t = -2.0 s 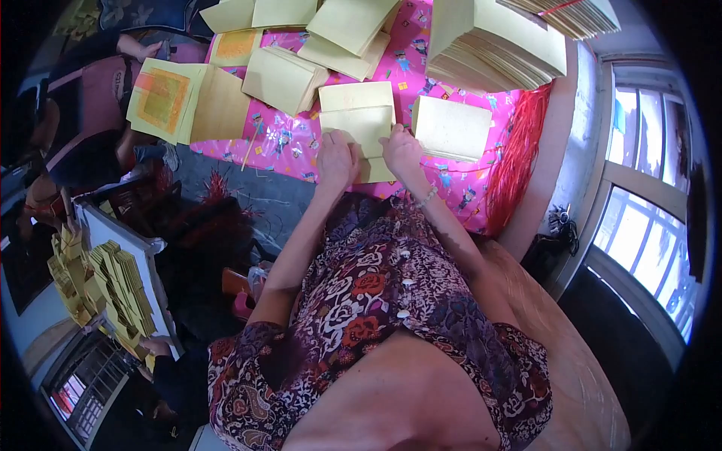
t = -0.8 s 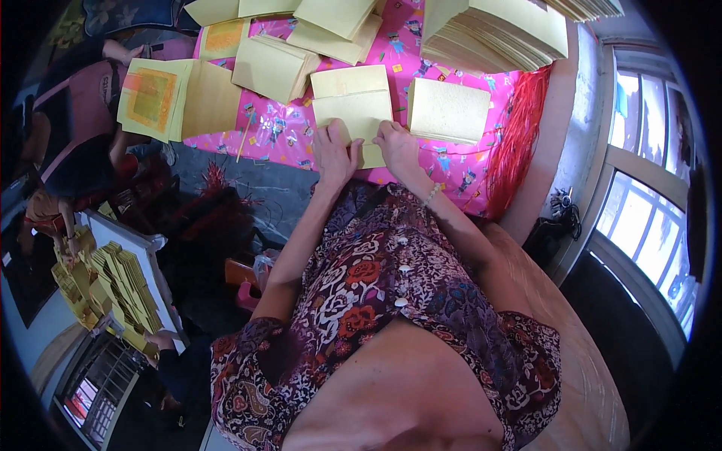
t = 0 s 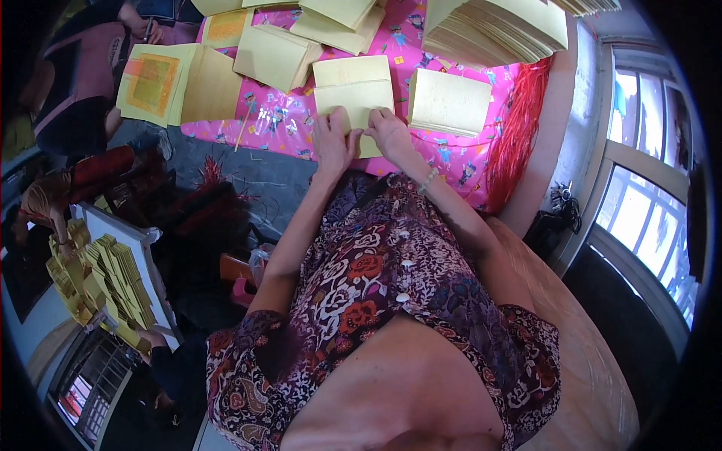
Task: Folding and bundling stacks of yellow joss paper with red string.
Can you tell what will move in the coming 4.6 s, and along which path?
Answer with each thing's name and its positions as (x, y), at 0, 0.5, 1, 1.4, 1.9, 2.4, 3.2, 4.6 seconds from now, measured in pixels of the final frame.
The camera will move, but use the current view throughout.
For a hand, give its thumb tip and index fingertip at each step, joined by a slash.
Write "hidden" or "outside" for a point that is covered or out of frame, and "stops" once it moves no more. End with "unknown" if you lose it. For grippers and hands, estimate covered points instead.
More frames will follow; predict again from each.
yellow joss paper with silver foil: (353, 106) (352, 109) (364, 113) (374, 116) (461, 107) (480, 113) (469, 110) (453, 101)
yellow joss paper with silver foil: hidden hidden hidden hidden (370, 110) (370, 110) (370, 110) (353, 108)
left hand: (357, 132)/(339, 110) (328, 132)/(323, 114) (336, 137)/(323, 116) (340, 131)/(335, 118) (421, 112)/(419, 99) (445, 115)/(438, 106) (435, 112)/(429, 87) (346, 152)/(345, 149)
right hand: (367, 131)/(374, 124) (363, 136)/(371, 124) (370, 141)/(382, 128) (382, 141)/(395, 133) (483, 124)/(489, 120) (497, 128)/(505, 127) (489, 125)/(498, 122) (374, 149)/(380, 143)

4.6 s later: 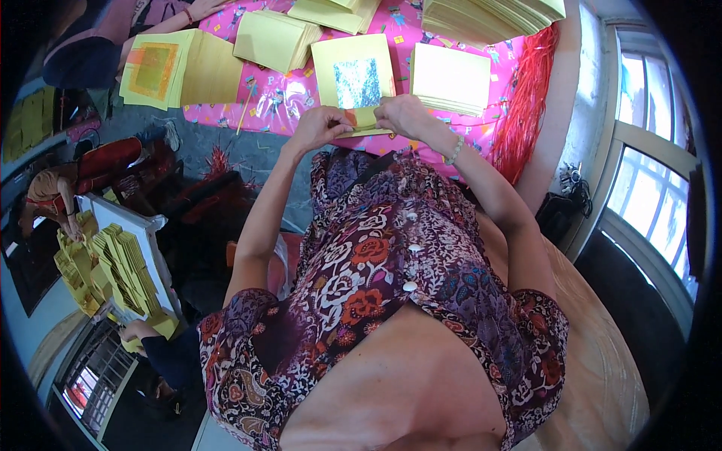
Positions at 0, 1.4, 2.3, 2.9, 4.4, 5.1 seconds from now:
yellow joss paper with silver foil: (355, 85) (339, 70) (345, 58) (348, 53) (360, 56) (363, 55)
left hand: (349, 130)/(348, 127) (307, 88)/(308, 79) (309, 71)/(293, 63) (316, 62)/(291, 49) (366, 79)/(351, 63) (374, 78)/(357, 62)
right hand: (379, 126)/(385, 119) (369, 91)/(376, 68) (373, 57)/(392, 53) (378, 48)/(396, 46) (386, 58)/(407, 51) (389, 77)/(397, 74)

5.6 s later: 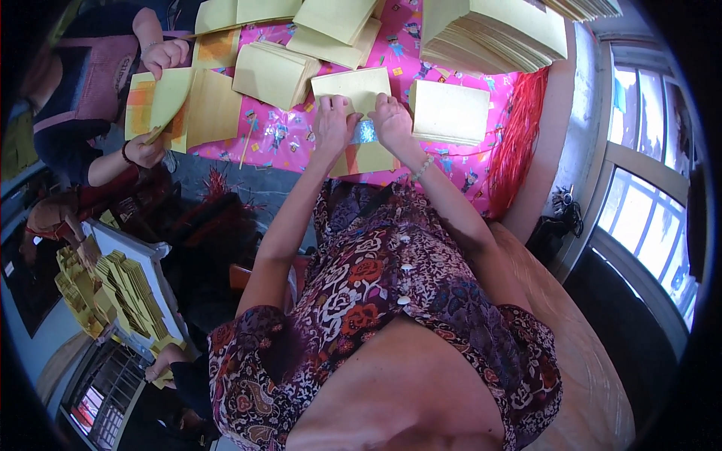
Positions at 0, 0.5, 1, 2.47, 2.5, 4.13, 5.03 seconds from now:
yellow joss paper with silver foil: (352, 92) (345, 91) (345, 94) (370, 93) (377, 94) (451, 115) (442, 103)
left hand: (359, 114)/(344, 101) (350, 116)/(337, 102) (326, 122)/(325, 106) (340, 115)/(337, 105) (343, 118)/(339, 106) (429, 125)/(415, 111) (369, 158)/(365, 137)
right hand: (371, 113)/(382, 106) (358, 112)/(372, 99) (354, 119)/(372, 101) (399, 116)/(412, 96) (406, 116)/(424, 93) (478, 130)/(483, 127) (422, 134)/(426, 126)

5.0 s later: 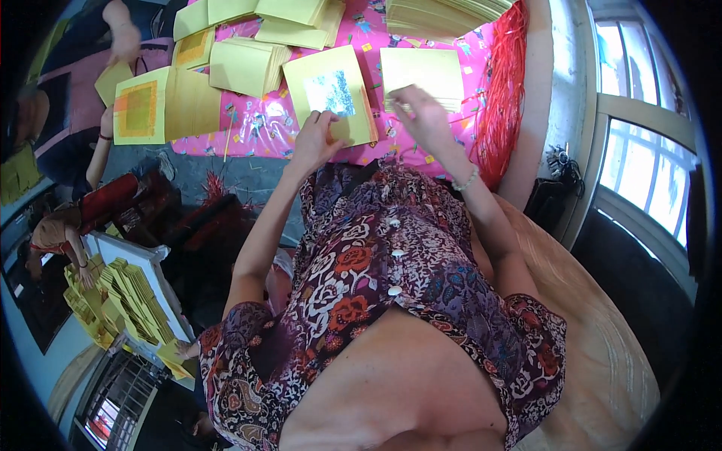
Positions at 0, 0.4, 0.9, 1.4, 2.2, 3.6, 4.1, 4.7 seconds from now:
yellow joss paper with silver foil: (328, 96) (323, 96) (321, 95) (316, 94) (299, 79) (301, 65) stops
left hand: (342, 139)/(336, 117) (328, 150)/(325, 129) (324, 142)/(323, 138) (320, 139)/(320, 138) (278, 101)/(277, 95) (275, 78)/(259, 79) (278, 80)/(261, 80) (279, 77)/(265, 72)
right hand: (395, 106)/(399, 96) (356, 143)/(353, 129) (349, 131)/(353, 123) (346, 132)/(350, 121) (325, 79)/(334, 69) (320, 57)/(344, 48) stops

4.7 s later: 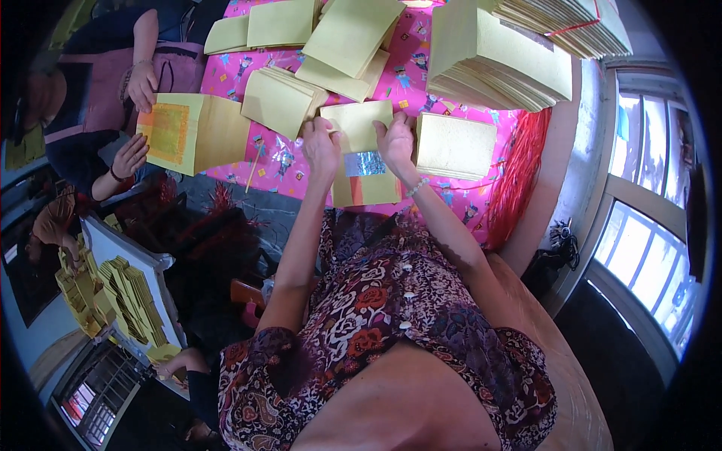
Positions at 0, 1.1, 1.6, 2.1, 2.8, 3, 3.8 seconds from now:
yellow joss paper with silver foil: (358, 126) (363, 125) (359, 128) (366, 128) (366, 130) (365, 132) (372, 134)
left hand: (336, 132)/(325, 125) (363, 145)/(349, 129) (362, 147)/(347, 131) (368, 147)/(354, 132) (348, 153)/(347, 149) (343, 155)/(345, 150) (359, 158)/(360, 154)
right hand: (375, 123)/(396, 119) (374, 147)/(384, 138) (373, 154)/(381, 145) (373, 154)/(384, 143) (376, 151)/(385, 142) (378, 153)/(385, 145) (369, 158)/(390, 145)

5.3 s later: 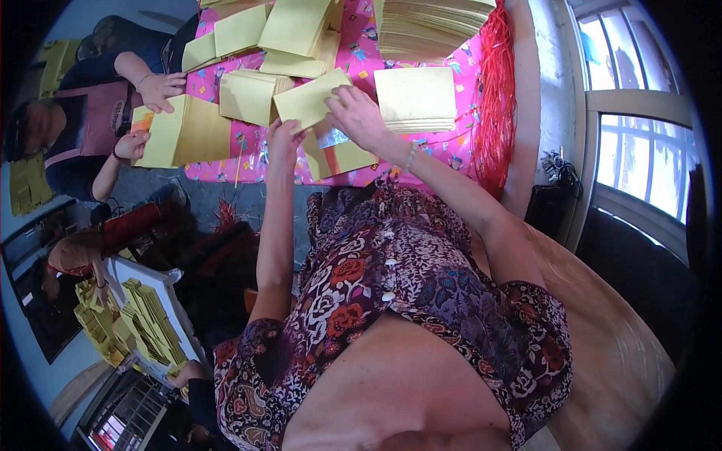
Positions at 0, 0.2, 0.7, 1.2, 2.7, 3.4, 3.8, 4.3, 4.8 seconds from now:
yellow joss paper with silver foil: (311, 100) (331, 98) (413, 92) (414, 99) (405, 91) stops
yellow joss paper with silver foil: (334, 139) (334, 139) (334, 139) (334, 139) (308, 121) (292, 126) (290, 130) (291, 131) (280, 126)
left hand: (295, 119)/(292, 113) (309, 125)/(305, 109) (389, 103)/(384, 95) (394, 109)/(385, 101) (329, 167)/(320, 147) (316, 167)/(314, 159) (315, 165)/(316, 161) (316, 163)/(317, 160) (301, 167)/(300, 149)
right hand: (334, 114)/(335, 102) (373, 106)/(384, 86) (445, 100)/(450, 98) (442, 108)/(448, 104) (352, 158)/(348, 142) (342, 161)/(343, 149) (336, 159)/(341, 152) (335, 158)/(341, 151) (330, 152)/(333, 145)

